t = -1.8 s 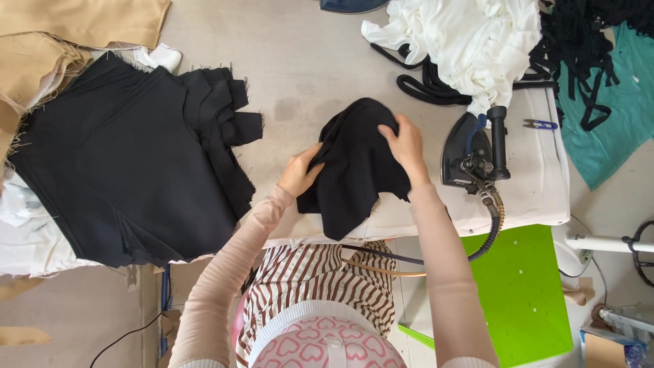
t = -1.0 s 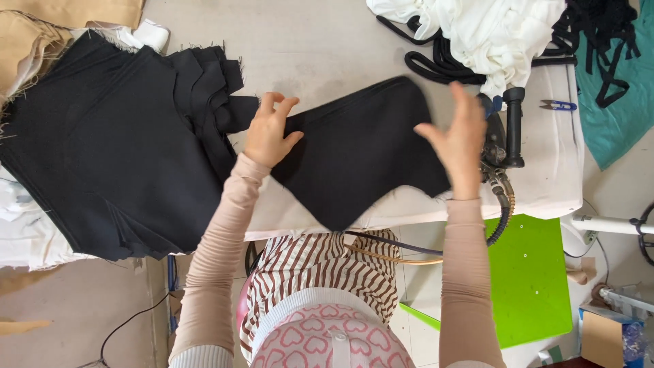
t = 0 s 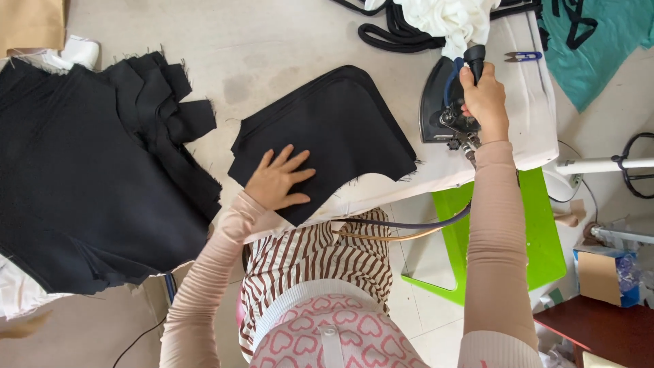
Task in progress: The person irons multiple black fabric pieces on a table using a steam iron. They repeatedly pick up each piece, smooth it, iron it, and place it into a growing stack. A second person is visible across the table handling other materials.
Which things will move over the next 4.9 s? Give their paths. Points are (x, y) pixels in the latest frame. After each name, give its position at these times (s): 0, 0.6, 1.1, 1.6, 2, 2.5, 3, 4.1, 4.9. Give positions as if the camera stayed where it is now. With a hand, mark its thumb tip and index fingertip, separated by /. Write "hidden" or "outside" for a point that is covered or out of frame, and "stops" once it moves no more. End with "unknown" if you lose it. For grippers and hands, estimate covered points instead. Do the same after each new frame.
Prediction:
steam iron: (450, 102) (450, 100) (450, 100) (448, 103) (453, 100) (369, 116) (253, 143) (402, 131) (268, 126)
black fabric piece: (325, 138) (318, 136) (321, 129) (327, 129) (324, 129) (311, 120) stops
left hand: (309, 195)/(314, 163) (262, 142)/(247, 128) (261, 153)/(243, 131) (262, 159)/(226, 125) (256, 168)/(234, 138) (133, 195)/(102, 187) (128, 197)/(95, 190) (122, 192)/(95, 187) (127, 200)/(98, 192)
right hand: (467, 68)/(475, 73) (362, 101)/(382, 93) (376, 132)/(397, 88) (461, 66)/(486, 54) (475, 76)/(472, 91) (359, 88)/(384, 101) (224, 133)/(256, 119) (405, 109)/(419, 123) (239, 110)/(272, 108)

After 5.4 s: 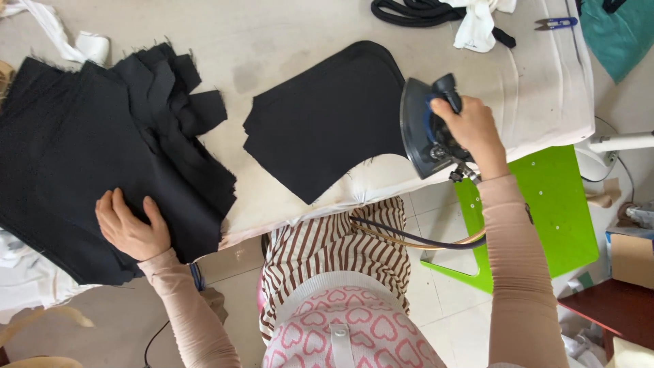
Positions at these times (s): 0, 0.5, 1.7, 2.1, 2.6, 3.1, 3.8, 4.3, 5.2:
steam iron: (431, 128) (458, 87) (470, 86) (465, 83) (464, 83) (466, 85) (473, 81) (463, 97) (463, 97)
black fabric piece: (329, 118) (335, 122) (119, 187) stops
black fabric piece: hidden hidden hidden hidden hidden (66, 204) outside (267, 254) (331, 148)
left hand: (145, 197)/(119, 192) (281, 117)/(248, 106) (70, 242)/(48, 250) (58, 215)/(6, 222) (31, 230)/(4, 221) (5, 182)/(16, 198) outside (248, 232)/(265, 201) (259, 150)/(252, 130)
right hand: (434, 99)/(445, 121) (474, 39)/(472, 74) (487, 31)/(483, 69) (484, 30)/(480, 69) (484, 33)/(481, 70) (481, 34)/(481, 73) (500, 20)/(499, 46) (337, 204)/(334, 98) (409, 68)/(423, 39)

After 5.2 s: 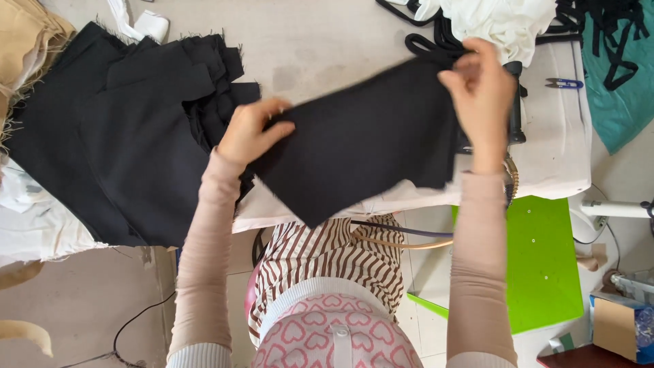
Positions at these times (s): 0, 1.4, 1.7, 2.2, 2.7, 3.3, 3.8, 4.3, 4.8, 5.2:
steam iron: (508, 112) (508, 112) (508, 112) (508, 112) (508, 112) (508, 112) (508, 112) (480, 120) (383, 109) (294, 118)
black fabric piece: (358, 138) (347, 128) (344, 128) (346, 128) (365, 105) (351, 132) (352, 127) (340, 127) stops
left hand: (290, 129)/(289, 109) (298, 125)/(290, 119) (284, 136)/(277, 131) (289, 124)/(274, 114) (286, 116)/(285, 118) (297, 127)/(281, 88) (335, 183)/(332, 143) (232, 159)/(207, 132) (160, 166)/(139, 152) (159, 165)/(138, 152)
right hand: (440, 78)/(457, 54) (373, 133)/(384, 106) (373, 136)/(382, 107) (397, 99)/(414, 89) (440, 99)/(453, 100) (404, 107)/(430, 78) (485, 82)/(511, 68) (501, 105)/(501, 118) (382, 87)/(405, 103) (285, 105)/(317, 109)

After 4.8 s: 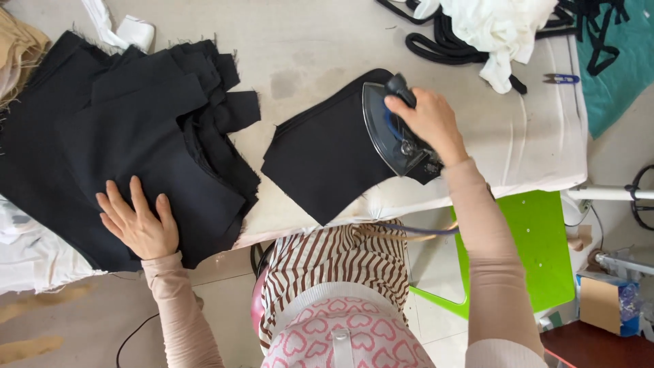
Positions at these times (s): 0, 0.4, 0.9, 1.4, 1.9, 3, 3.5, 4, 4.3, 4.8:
steam iron: (395, 128) (303, 139) (363, 94) (462, 145) (493, 117) stops
black fabric piece: (339, 143) (339, 143) (339, 143) (339, 143) (350, 144) (150, 145) (158, 135) stops
black fabric piece: hidden hidden hidden hidden hidden hidden hidden (32, 148) outside outside
left hand: (158, 192)/(133, 178) (156, 191)/(132, 178) (159, 192)/(133, 178) (176, 175)/(156, 164) (292, 141)/(278, 133) (79, 195)/(41, 194) (70, 165)/(27, 158) outside/(11, 156) outside outside
right hand: (388, 99)/(411, 113) (288, 121)/(320, 123) (353, 57)/(376, 72) (473, 110)/(479, 133) (396, 117)/(419, 111) (170, 213)/(140, 179) (171, 211)/(143, 176) (170, 211)/(140, 176) (170, 209)/(144, 175) (154, 215)/(126, 156)

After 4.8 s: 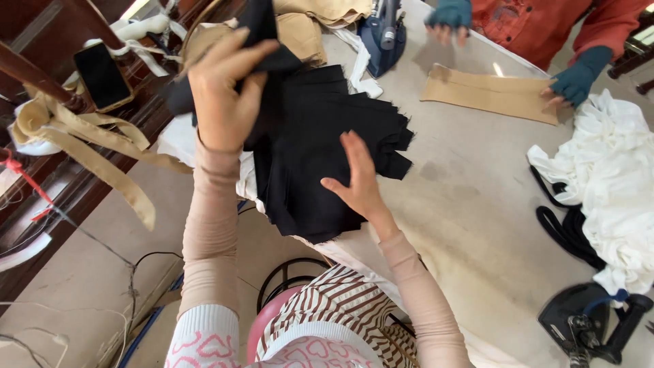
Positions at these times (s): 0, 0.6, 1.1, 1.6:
black fabric piece: (261, 61) (471, 266) (497, 286) (495, 281)
small black fabric piece: (184, 97) (301, 166) stops
left hand: (256, 75)/(273, 43) (460, 256)/(478, 253) (466, 273)/(480, 266) (468, 273)/(495, 273)
right hand: (323, 180)/(343, 140) (480, 251)/(504, 255) (505, 289)/(515, 290) (510, 300)/(520, 292)

